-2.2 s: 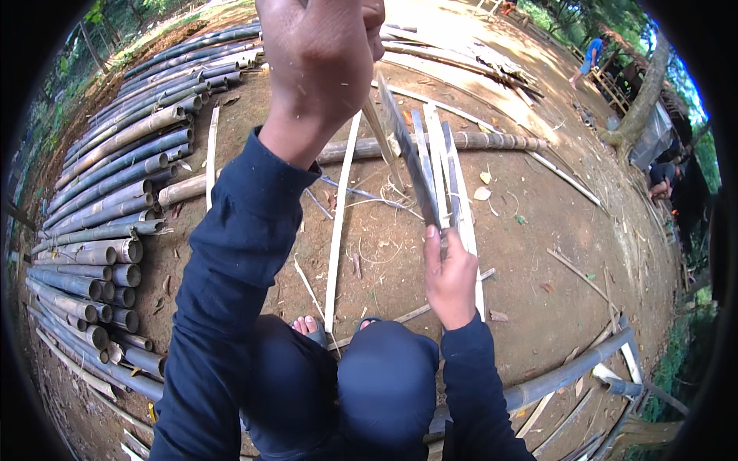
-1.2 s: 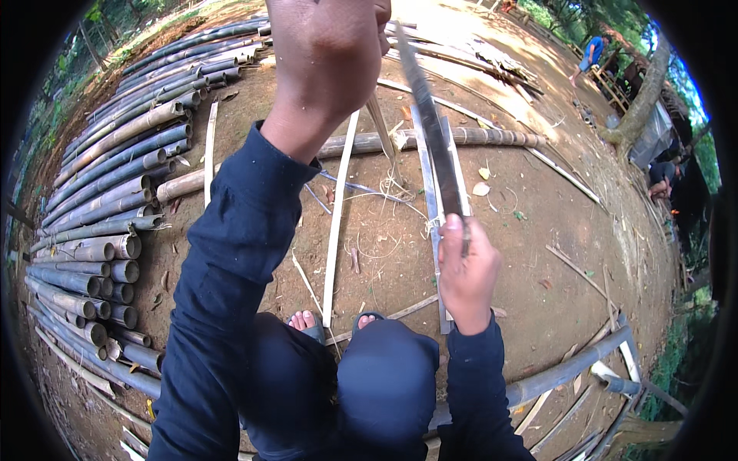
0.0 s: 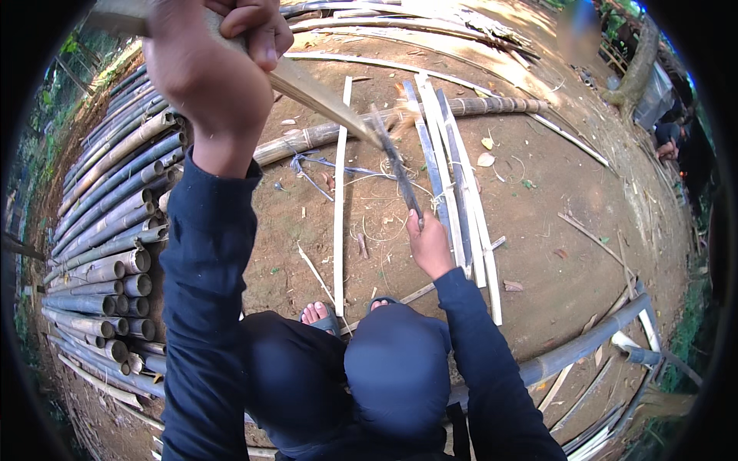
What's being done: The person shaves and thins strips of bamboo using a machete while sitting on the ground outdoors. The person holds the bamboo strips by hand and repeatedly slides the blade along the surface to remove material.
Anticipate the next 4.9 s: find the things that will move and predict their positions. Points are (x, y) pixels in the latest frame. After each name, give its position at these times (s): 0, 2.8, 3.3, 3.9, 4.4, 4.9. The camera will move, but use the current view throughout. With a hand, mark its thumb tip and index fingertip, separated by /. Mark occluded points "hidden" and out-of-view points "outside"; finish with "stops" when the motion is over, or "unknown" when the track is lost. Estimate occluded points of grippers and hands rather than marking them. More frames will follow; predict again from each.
machete with wooden handle: (405, 187) (415, 229) (405, 263) (473, 225) (346, 198) (300, 210)
wide bamboo strip, dark outside and tan inside: (302, 88) (280, 137) (265, 140) (261, 125) (222, 144) (245, 200)
right hand: (405, 215)/(413, 222) (412, 241)/(417, 249) (407, 282)/(413, 293) (489, 253)/(489, 241) (379, 226)/(374, 198) (331, 267)/(336, 243)

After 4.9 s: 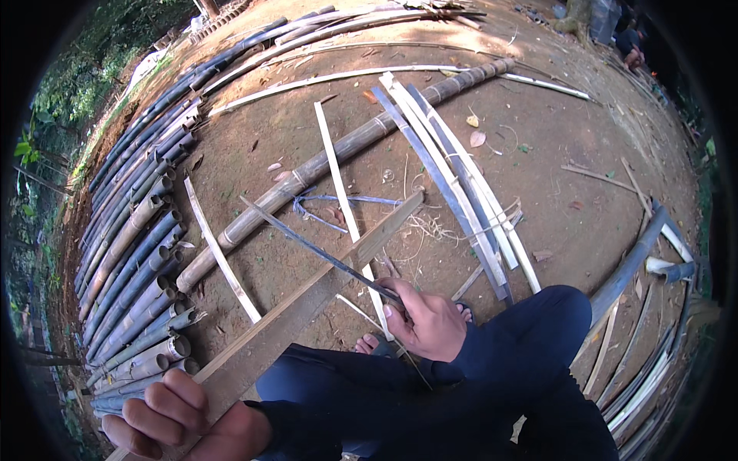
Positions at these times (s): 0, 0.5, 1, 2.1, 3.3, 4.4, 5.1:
machete with wooden handle: (341, 266) (366, 245) (351, 272) (400, 228) (421, 206) (438, 216) (371, 254)
wide bamboo strip, dark outside and tan inside: (302, 305) (331, 294) (338, 292) (322, 280) (324, 260) (311, 276) (285, 289)
left hand: outside/(165, 456) outside unknown
right hand: (390, 312)/(389, 289) (400, 285)/(413, 282) (404, 286)/(413, 280) (416, 246)/(424, 247) (433, 220)/(440, 221) (442, 215)/(441, 227) (387, 259)/(391, 285)

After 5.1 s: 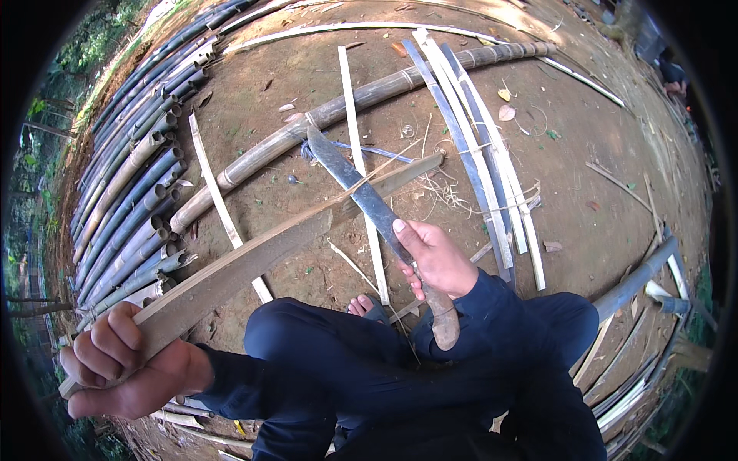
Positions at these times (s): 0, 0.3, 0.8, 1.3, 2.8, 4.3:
machete with wooden handle: (379, 213) (370, 221) (384, 213) (413, 213) (364, 240) (484, 98)
wide bamboo strip, dark outside and tan inside: (277, 244) (258, 263) (239, 280) (249, 293) (285, 262) outside
left hand: (76, 414)/(103, 381) (84, 432)/(107, 388) (85, 436)/(107, 390) (98, 458)/(114, 409) (79, 429)/(114, 407) unknown
right hand: (397, 221)/(397, 251) (395, 228)/(392, 255) (392, 226)/(387, 253) (419, 224)/(415, 246) (388, 267)/(384, 287) (409, 166)/(433, 140)

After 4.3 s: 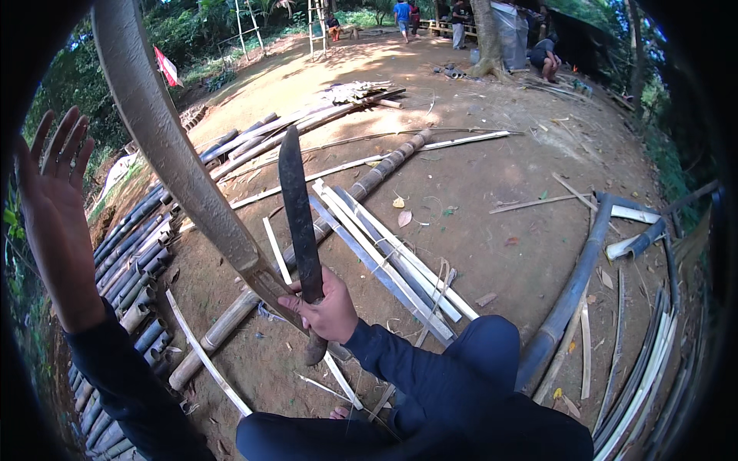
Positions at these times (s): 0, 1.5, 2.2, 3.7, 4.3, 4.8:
machete with wooden handle: (306, 248) (293, 350) (322, 333) (348, 329) (334, 321) (310, 335)
wide bamboo strip, dark outside and tan inside: (190, 184) (223, 345) (245, 351) (242, 360) (241, 353) (248, 355)
right hand: (276, 303)/(289, 284) (315, 378)/(311, 362) (336, 356)/(342, 358) (368, 335)/(376, 339) (348, 338)/(360, 340) (332, 346)/(344, 348)

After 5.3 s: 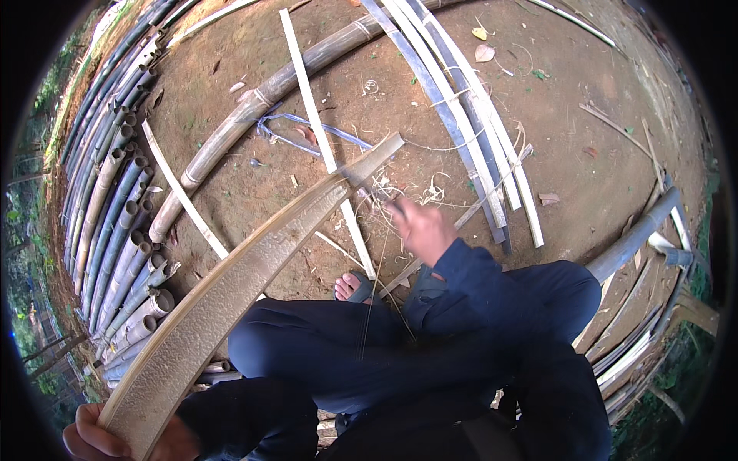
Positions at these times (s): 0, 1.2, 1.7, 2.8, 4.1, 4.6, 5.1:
machete with wooden handle: (371, 192) (333, 213) (281, 261) (349, 206) (319, 233) (385, 195) (305, 243)
wide bamboo strip, dark outside and tan inside: (259, 256) (211, 234) (215, 235) (205, 248) (179, 264) (183, 275) (182, 269)
right hand: (403, 207)/(412, 210) (366, 257)/(368, 239) (331, 294)/(336, 257) (363, 211)/(356, 225) (343, 252)/(349, 273) (381, 214)/(380, 236) (339, 260)/(348, 277)

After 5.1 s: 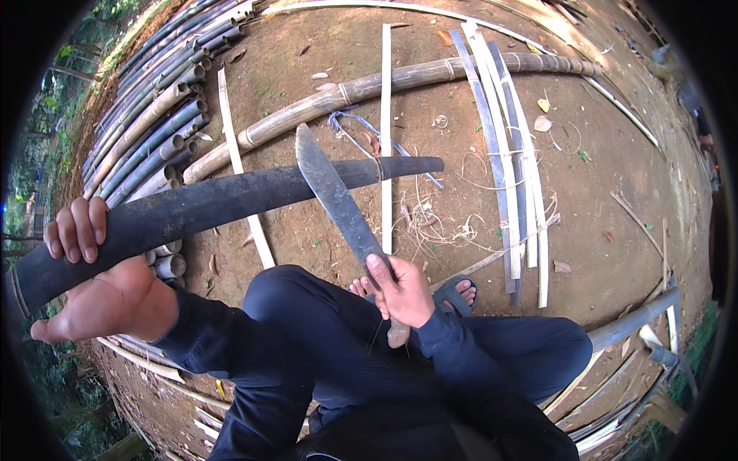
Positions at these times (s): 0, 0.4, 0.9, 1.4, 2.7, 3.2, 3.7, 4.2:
machete with wooden handle: (353, 226) (374, 216) (407, 217) (356, 236) (361, 227) (395, 216) (420, 221) (375, 223)
wide bamboo strip, dark outside and tan inside: (248, 195) (240, 198) (227, 211) (213, 210) (219, 208) (252, 199) stops
left hand: (38, 330)/(59, 261) (43, 314)/(64, 250) (36, 317)/(60, 263) (44, 322)/(60, 255) unknown
right hand: (381, 250)/(379, 270) (394, 245)/(389, 265) (405, 240)/(400, 264) (377, 265)/(377, 286) (384, 257)/(383, 280) (407, 243)/(401, 267) (411, 237)/(403, 262) (391, 246)/(387, 270)

